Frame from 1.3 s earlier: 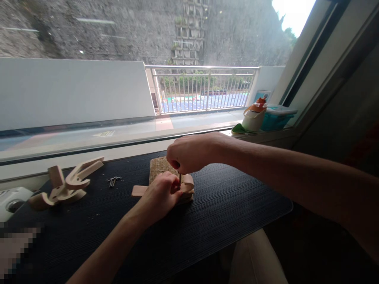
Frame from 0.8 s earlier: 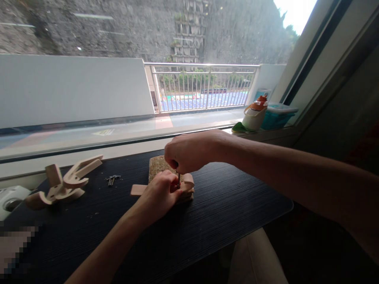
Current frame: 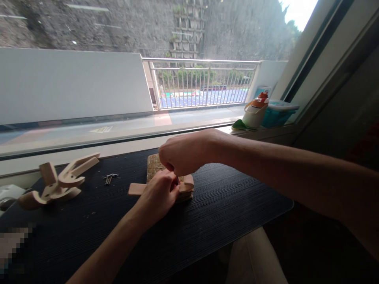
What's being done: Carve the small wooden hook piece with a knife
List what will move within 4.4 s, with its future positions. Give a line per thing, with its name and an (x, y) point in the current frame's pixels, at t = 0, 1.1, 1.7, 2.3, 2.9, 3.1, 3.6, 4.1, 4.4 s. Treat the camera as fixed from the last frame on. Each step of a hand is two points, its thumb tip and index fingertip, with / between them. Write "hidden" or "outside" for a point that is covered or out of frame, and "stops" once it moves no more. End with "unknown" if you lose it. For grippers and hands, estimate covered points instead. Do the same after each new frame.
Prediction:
left hand: (177, 184)/(177, 190) (183, 188)/(179, 191) stops
right hand: (182, 167)/(178, 172) (176, 171)/(171, 169) (180, 170)/(172, 171) (183, 167)/(170, 169) (182, 169)/(176, 171) (181, 167)/(178, 169) (182, 167)/(172, 169) (182, 174)/(178, 174) (184, 179)/(185, 180)

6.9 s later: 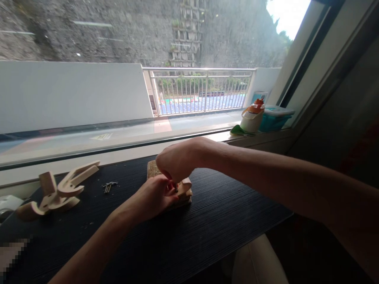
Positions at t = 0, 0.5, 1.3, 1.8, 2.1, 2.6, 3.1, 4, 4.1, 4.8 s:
small thin metal hand tool (screwdriver): (176, 185) (174, 185) (173, 180) (174, 183) (175, 180) (175, 178) (175, 177) (177, 183) (178, 181) (176, 179)
right hand: (178, 176)/(177, 177) (177, 176)/(178, 177) (173, 170)/(167, 169) (177, 172)/(174, 175) (178, 170)/(175, 172) (178, 171)/(170, 173) (177, 170)/(170, 168) (179, 173)/(171, 173) (177, 172)/(171, 171) (174, 171)/(174, 170)

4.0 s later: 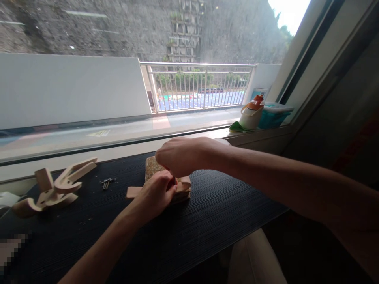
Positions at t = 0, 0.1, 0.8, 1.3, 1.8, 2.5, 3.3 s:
right hand: (176, 170)/(169, 170) (175, 169)/(169, 168) (172, 168)/(172, 167) (167, 169)/(163, 171) (177, 167)/(173, 171) (173, 167)/(169, 171) (180, 172)/(177, 172)

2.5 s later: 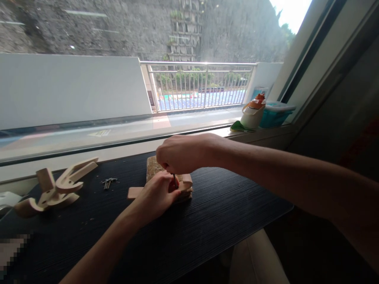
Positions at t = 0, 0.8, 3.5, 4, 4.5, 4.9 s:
right hand: (175, 167)/(171, 171) (182, 172)/(179, 171) (170, 169)/(169, 168) (177, 170)/(180, 165) (173, 173)/(173, 170) (174, 170)/(171, 169)

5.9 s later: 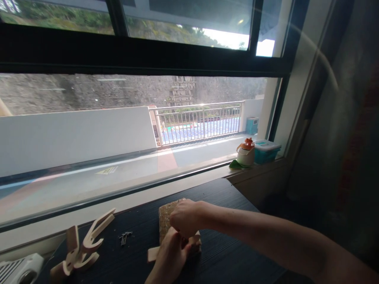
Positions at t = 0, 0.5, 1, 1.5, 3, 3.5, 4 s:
right hand: (185, 233)/(182, 232) (186, 239)/(183, 233) (185, 234)/(184, 228) (182, 236)/(179, 227) (185, 241)/(182, 231) (185, 235)/(183, 228) (186, 234)/(183, 233)

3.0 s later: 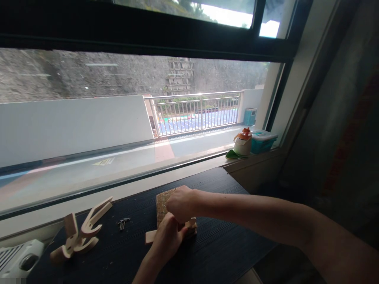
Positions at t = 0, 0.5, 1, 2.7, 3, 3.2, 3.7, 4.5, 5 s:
right hand: (181, 225)/(178, 216) (181, 219)/(179, 213) (182, 219)/(179, 218) (186, 232)/(187, 233) unknown

